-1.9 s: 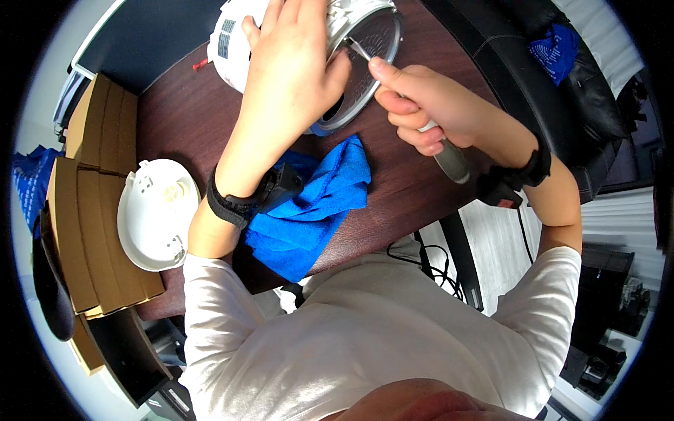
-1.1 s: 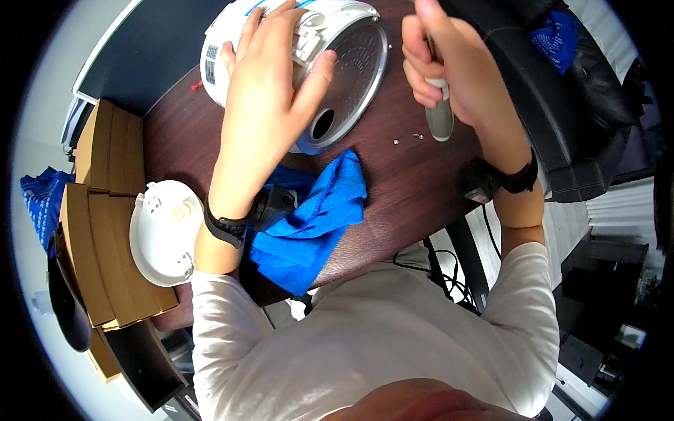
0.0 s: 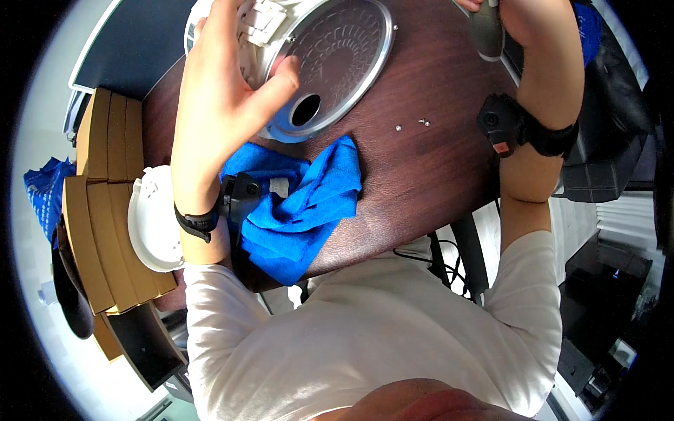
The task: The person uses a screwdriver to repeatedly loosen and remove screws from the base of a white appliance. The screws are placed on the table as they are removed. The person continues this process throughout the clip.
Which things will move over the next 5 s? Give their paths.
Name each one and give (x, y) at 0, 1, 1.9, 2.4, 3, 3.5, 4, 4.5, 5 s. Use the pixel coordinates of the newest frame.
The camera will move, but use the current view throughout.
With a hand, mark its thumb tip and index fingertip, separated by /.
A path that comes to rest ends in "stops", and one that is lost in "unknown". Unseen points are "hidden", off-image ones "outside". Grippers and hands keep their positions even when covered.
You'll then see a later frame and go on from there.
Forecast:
white rice cooker: (290, 53) (290, 53) (290, 53) (290, 53) (290, 53) (290, 53) (290, 53) (301, 26) (299, 21)
gray-handled screwdriver: (487, 16) (534, 28) (537, 17) (533, 43) (480, 53) (467, 66) (495, 34) outside (379, 24)
small metal screw: (421, 121) (421, 121) hidden hidden hidden outside outside outside hidden
left hand: (308, 60)/outside (385, 143)/(389, 128) (418, 120)/(412, 115) outside outside outside (307, 91)/outside (306, 46)/outside (309, 66)/outside

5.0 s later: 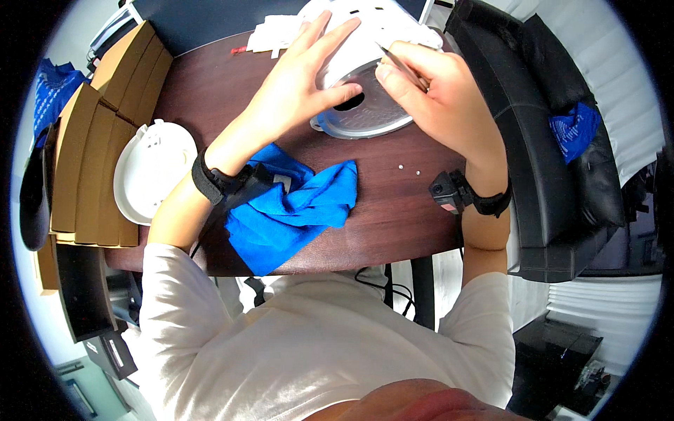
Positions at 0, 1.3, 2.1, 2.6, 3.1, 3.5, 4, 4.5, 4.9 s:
white rice cooker: (363, 58) (348, 57) (348, 53) (343, 54) (338, 55) stops
gray-handled screwdriver: (423, 84) (402, 92) (416, 99) (422, 89) (417, 102) (407, 116) (415, 111) (422, 100) (403, 115)
left hand: (352, 93)/(356, 21) (343, 85)/(364, 23) (355, 81)/(364, 24) (366, 78)/(364, 24) (368, 76)/(362, 25) (372, 75)/(362, 24) stops
right hand: (380, 78)/(391, 82) (367, 92)/(379, 90) (388, 90)/(393, 87) (384, 83)/(397, 93) (387, 84)/(398, 78) (392, 77)/(381, 85) (390, 79)/(381, 87) (388, 78)/(398, 81) (389, 75)/(381, 84)

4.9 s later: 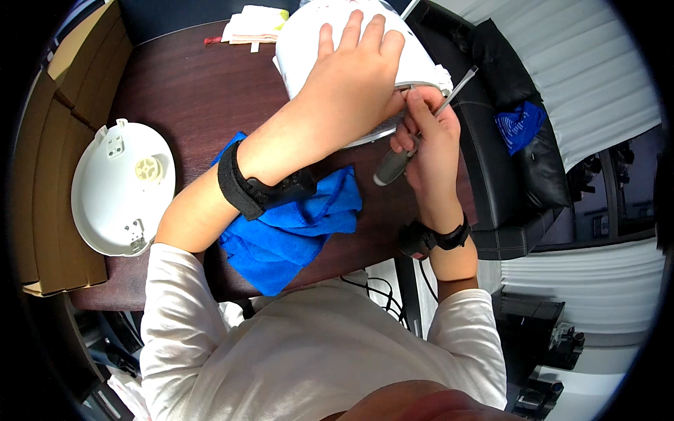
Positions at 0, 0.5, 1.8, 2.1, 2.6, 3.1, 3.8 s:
gray-handled screwdriver: (423, 128) (413, 143) (433, 116) (435, 111) (427, 123) (426, 108) (458, 141)
left hand: (390, 85)/(392, 38) (393, 84)/(392, 35) (385, 84)/(390, 35) (386, 86)/(397, 37) (384, 83)/(397, 36) (384, 85)/(399, 38) (397, 90)/(422, 43)
right hand: (414, 90)/(403, 97) (418, 92)/(401, 96) (403, 93)/(399, 107) (410, 91)/(421, 93) (414, 87)/(403, 98) (406, 91)/(418, 99) (443, 128)/(447, 143)

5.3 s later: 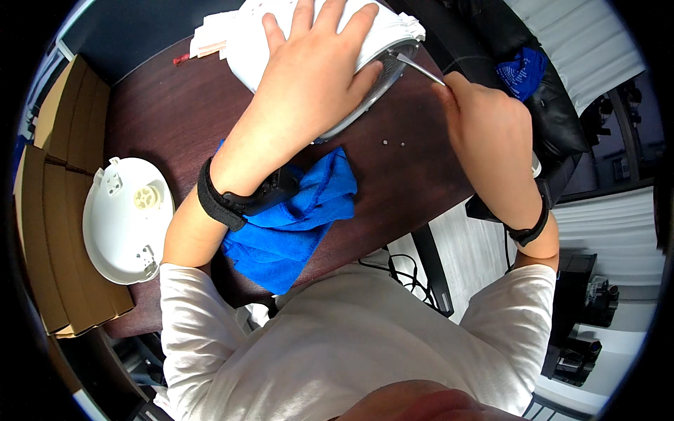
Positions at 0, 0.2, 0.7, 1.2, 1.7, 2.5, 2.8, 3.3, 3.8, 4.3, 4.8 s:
gray-handled screwdriver: (468, 102) (467, 103) (468, 102) (464, 104) (443, 100) (454, 102) (443, 103) (432, 124) (446, 105) (448, 100) (448, 99)
right hand: (439, 90)/(457, 101) (437, 91)/(455, 102) (436, 90)/(455, 98) (435, 88)/(451, 99) (415, 84)/(416, 101) (428, 84)/(441, 99) (417, 85)/(433, 103) (413, 83)/(420, 128) (421, 84)/(427, 109) (419, 79)/(438, 99) (415, 80)/(434, 101)

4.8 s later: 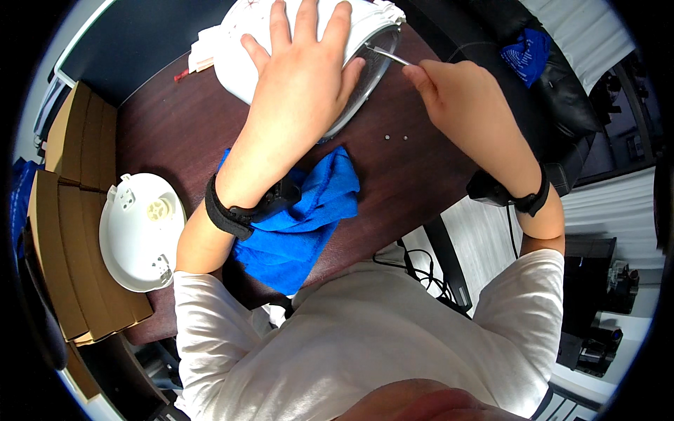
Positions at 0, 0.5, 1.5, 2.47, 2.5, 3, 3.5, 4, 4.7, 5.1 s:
white rice cooker: (309, 54) (306, 50) hidden (308, 52) (308, 53) (315, 63) (315, 70) (309, 66) (305, 70) (305, 72)
gray-handled screwdriver: (440, 87) (419, 117) (433, 86) (431, 88) (430, 89) (421, 89) (417, 94) (384, 104) (395, 98) (364, 171)
small metal screw: (368, 45) (369, 45) (367, 44) (366, 45) (366, 46) (359, 52) (343, 51) (317, 71) (320, 66) (328, 61)
right hand: (403, 71)/(428, 91) (394, 79)/(411, 122) (403, 71)/(420, 89) (401, 74)/(417, 91) (400, 74)/(417, 91) (392, 76)/(406, 91) (391, 82)/(404, 101) (356, 93)/(373, 111) (363, 90)/(387, 107) (332, 191)/(337, 168)

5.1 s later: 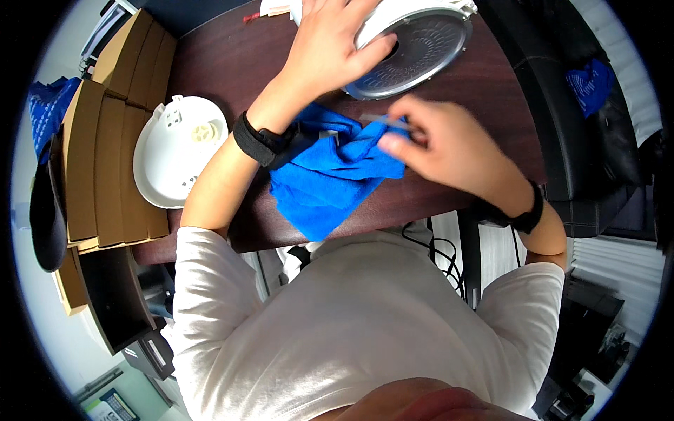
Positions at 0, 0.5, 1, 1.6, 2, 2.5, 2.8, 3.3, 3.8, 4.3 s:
gray-handled screwdriver: (421, 133) (351, 182) (312, 193) (469, 97) (469, 82) (462, 79) (458, 80) (462, 79) (456, 77) (424, 117)
blue cloth: (333, 172) (315, 181) (295, 188) (305, 187) stops
small metal screw: (406, 20) (406, 20) (406, 20) (406, 20) (406, 20) (398, 26) stops
left hand: (388, 41)/outside (403, 34)/outside (411, 29)/outside (395, 39)/outside (389, 38)/outside (389, 43)/outside stops
right hand: (387, 143)/(396, 124) (328, 191)/(324, 177) (293, 208)/(287, 194) (446, 79)/(453, 88) (446, 62)/(451, 75) (438, 60)/(446, 74) (435, 61)/(446, 75) (439, 63)/(449, 73) (431, 60)/(441, 75) (419, 68)/(404, 97)

